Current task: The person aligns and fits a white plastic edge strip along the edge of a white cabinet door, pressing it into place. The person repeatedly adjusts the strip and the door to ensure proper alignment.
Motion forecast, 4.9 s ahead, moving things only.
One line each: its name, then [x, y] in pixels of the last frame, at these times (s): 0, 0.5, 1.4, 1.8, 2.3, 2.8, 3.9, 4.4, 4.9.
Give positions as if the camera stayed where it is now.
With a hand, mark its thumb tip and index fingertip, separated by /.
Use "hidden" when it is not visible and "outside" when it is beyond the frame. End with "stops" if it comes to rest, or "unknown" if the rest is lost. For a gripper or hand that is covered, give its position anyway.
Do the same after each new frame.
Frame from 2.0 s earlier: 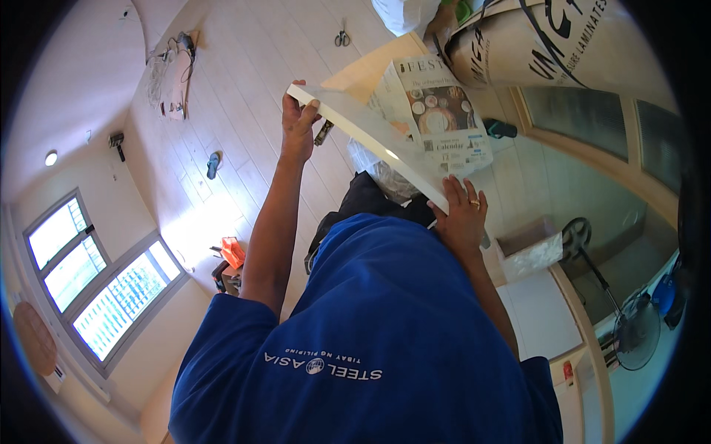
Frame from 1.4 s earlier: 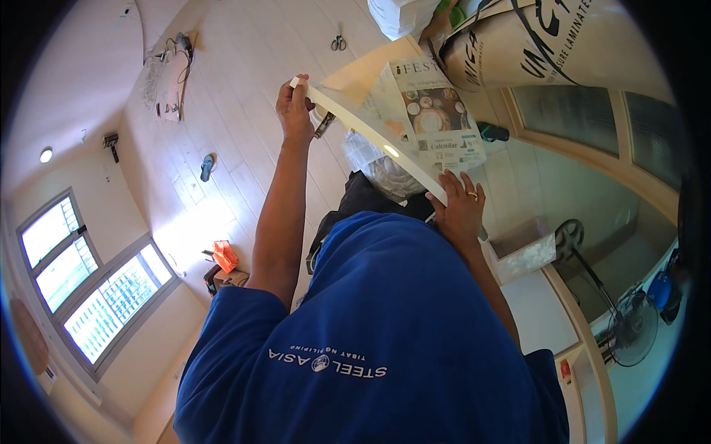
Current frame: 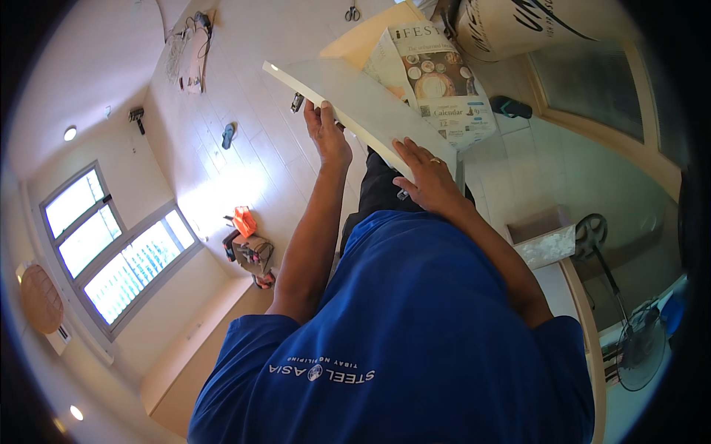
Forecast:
white cabinet door with hinges: [364, 109] [363, 105] [371, 109] [367, 106] [362, 96] [357, 96] [378, 96] [376, 113] [389, 122]
left hand: [322, 100]/[314, 95] [315, 97]/[328, 103] [332, 108]/[351, 113] [365, 125]/[373, 129] [365, 103]/[372, 116] [314, 64]/[323, 78] [412, 94]/[399, 95] [415, 138]/[402, 129] [421, 169]/[398, 160]
right hand: [397, 180]/[396, 140] [398, 183]/[396, 143] [396, 178]/[396, 139] [398, 176]/[398, 138] [400, 164]/[401, 124] [402, 162]/[402, 123] [448, 168]/[446, 135] [441, 183]/[434, 153] [435, 195]/[429, 172]

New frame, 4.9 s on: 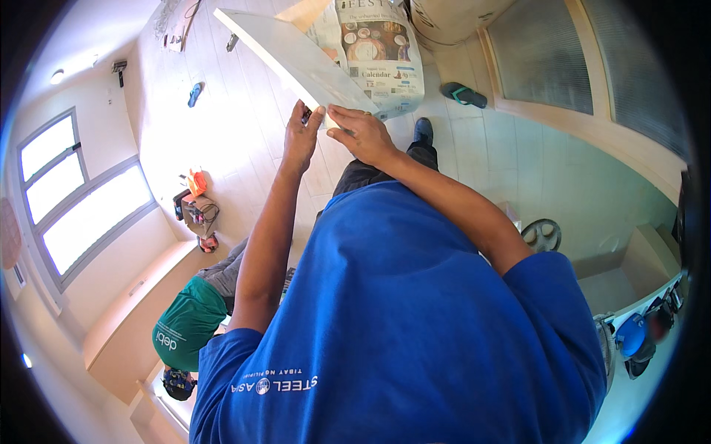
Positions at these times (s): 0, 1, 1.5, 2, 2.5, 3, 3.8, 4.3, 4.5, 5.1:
white cabinet door with hinges: [298, 64] [294, 64] [288, 52] [291, 39] [297, 49] [298, 47] [286, 41] [296, 42] [296, 43] [289, 48]
left hand: [324, 109]/[311, 106] [302, 95]/[313, 107] [319, 75]/[326, 93] [337, 65]/[331, 75] [333, 56]/[327, 62] [340, 64]/[336, 67] [305, 44]/[312, 63] [283, 21]/[293, 44] [282, 18]/[289, 39] [258, 2]/[244, 5]
right hand: [330, 131]/[329, 111] [331, 133]/[327, 113] [347, 118]/[340, 91] [354, 107]/[346, 66] [362, 107]/[357, 68] [335, 92]/[343, 58] [338, 98]/[348, 76] [334, 96]/[345, 72] [334, 97]/[344, 74] [330, 100]/[345, 79]

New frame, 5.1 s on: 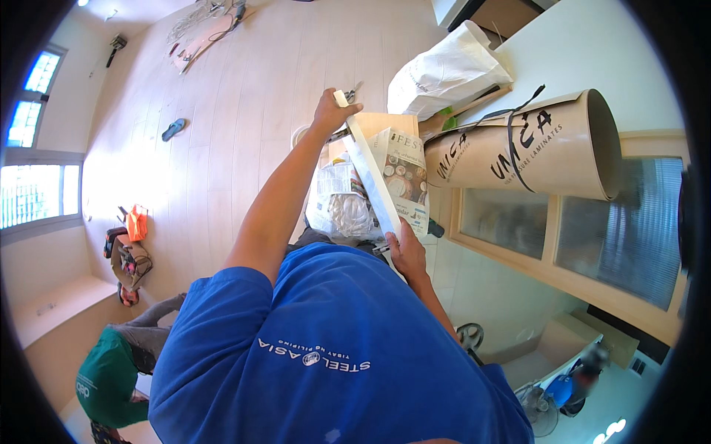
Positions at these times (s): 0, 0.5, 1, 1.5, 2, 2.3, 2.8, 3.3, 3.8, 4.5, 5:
white cabinet door with hinges: [368, 169] [374, 174] [375, 172] [381, 191] [375, 194] [379, 190] [377, 189] [377, 187] [380, 190] [392, 134] [408, 174]
left hand: [360, 105]/[335, 92] [358, 98]/[343, 102] [358, 86]/[350, 97] [343, 86]/[346, 88] [336, 78]/[334, 80] [338, 76]/[338, 78] [339, 78]/[344, 85] [332, 87]/[345, 85] [344, 115]/[345, 109] [434, 130]/[442, 108] [413, 174]/[419, 153]
right hand: [390, 233]/[400, 217] [401, 231]/[406, 220] [404, 231]/[409, 224] [406, 271]/[417, 259] [401, 269]/[415, 263] [402, 267]/[417, 262] [396, 258]/[407, 250] [399, 258]/[407, 251] [402, 261]/[409, 256] [396, 218]/[402, 211] [421, 226]/[444, 212]

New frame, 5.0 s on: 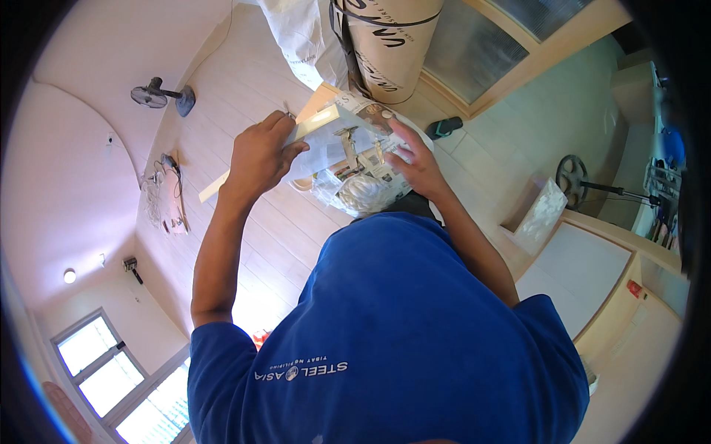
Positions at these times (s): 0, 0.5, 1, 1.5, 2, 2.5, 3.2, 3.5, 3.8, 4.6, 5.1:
white cabinet door with hinges: [317, 144] [337, 143] [339, 142] [355, 181] [354, 180] [351, 186] [354, 191] [356, 190] [354, 188] [353, 191] [359, 203]
left hand: [306, 147]/[290, 132] [350, 142]/[338, 124] [343, 156]/[341, 131] [341, 224]/[351, 196] [343, 226]/[352, 195] [346, 227]/[355, 199] [344, 225]/[352, 199] [346, 224]/[353, 195] [345, 221]/[350, 191] [341, 217]/[347, 184] [346, 231]/[350, 199]
right hand: [386, 156]/[391, 124] [387, 126]/[384, 109] [395, 135]/[398, 103] [425, 170]/[414, 154] [421, 171]/[411, 163] [417, 161]/[406, 160] [400, 145]/[399, 148] [398, 148]/[399, 149] [399, 150]/[399, 151] [403, 153]/[403, 156] [396, 150]/[396, 154]

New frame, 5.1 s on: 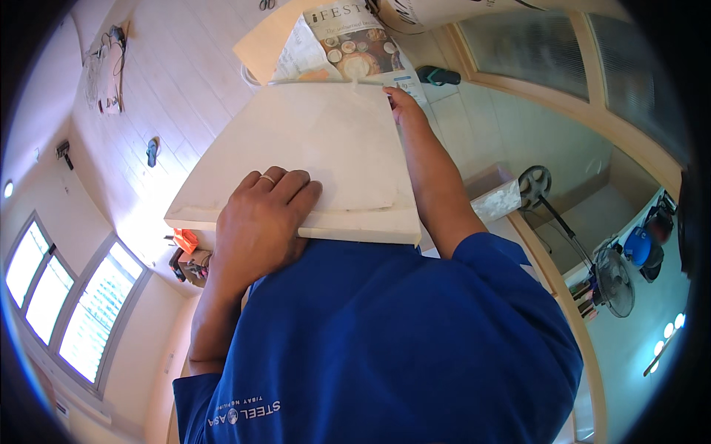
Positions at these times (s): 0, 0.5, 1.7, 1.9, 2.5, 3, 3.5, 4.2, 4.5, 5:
white cabinet door with hinges: [317, 147] [315, 152] [316, 138] [318, 137] [327, 130] [326, 135] [315, 133] [315, 108] [321, 92] [327, 80]
left hand: [296, 226]/[312, 189] [297, 234]/[314, 190] [294, 208]/[310, 182] [293, 208]/[309, 177] [291, 180]/[308, 145] [296, 155]/[309, 122] [299, 148]/[319, 119] [303, 129]/[319, 95] [310, 107]/[327, 66] [321, 78]/[337, 57]
right hand: [381, 85]/[379, 88] [382, 86]/[380, 83] [380, 119]/[383, 101] [384, 121]/[384, 108] [388, 159]/[399, 124] [406, 173]/[427, 127] [418, 163]/[420, 120] [412, 122]/[414, 98] [413, 101]/[416, 83] [429, 89]/[428, 77]

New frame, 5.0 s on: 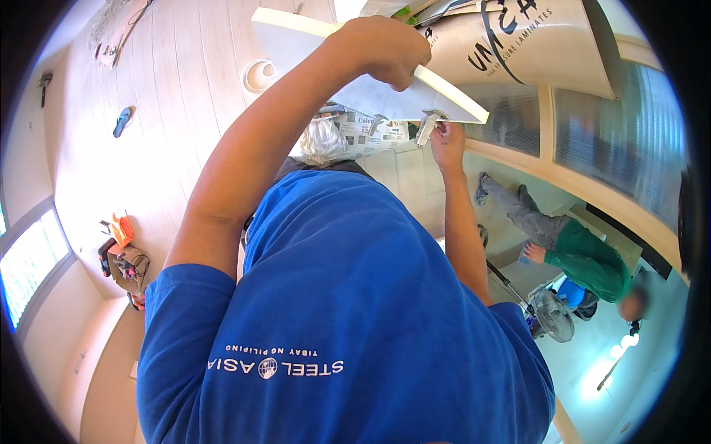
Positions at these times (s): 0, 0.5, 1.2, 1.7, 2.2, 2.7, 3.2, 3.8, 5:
white cabinet door with hinges: [367, 89] [369, 96] [364, 100] [366, 102] [385, 99] [386, 98] [376, 89] [355, 86] [350, 85]
left hand: [393, 76]/[404, 69] [383, 85]/[399, 78] [379, 107]/[393, 93] [376, 113]/[387, 94] [369, 107]/[381, 91] [369, 105]/[380, 91] [391, 102]/[392, 78] [371, 99]/[370, 73] [362, 37]/[354, 31]
right hand: [427, 123]/[428, 115] [408, 122]/[417, 128] [403, 132]/[401, 120] [400, 131]/[403, 119] [462, 137]/[452, 126] [460, 133]/[452, 127] [396, 130]/[410, 109] [378, 114]/[386, 102] [383, 97]/[388, 87]

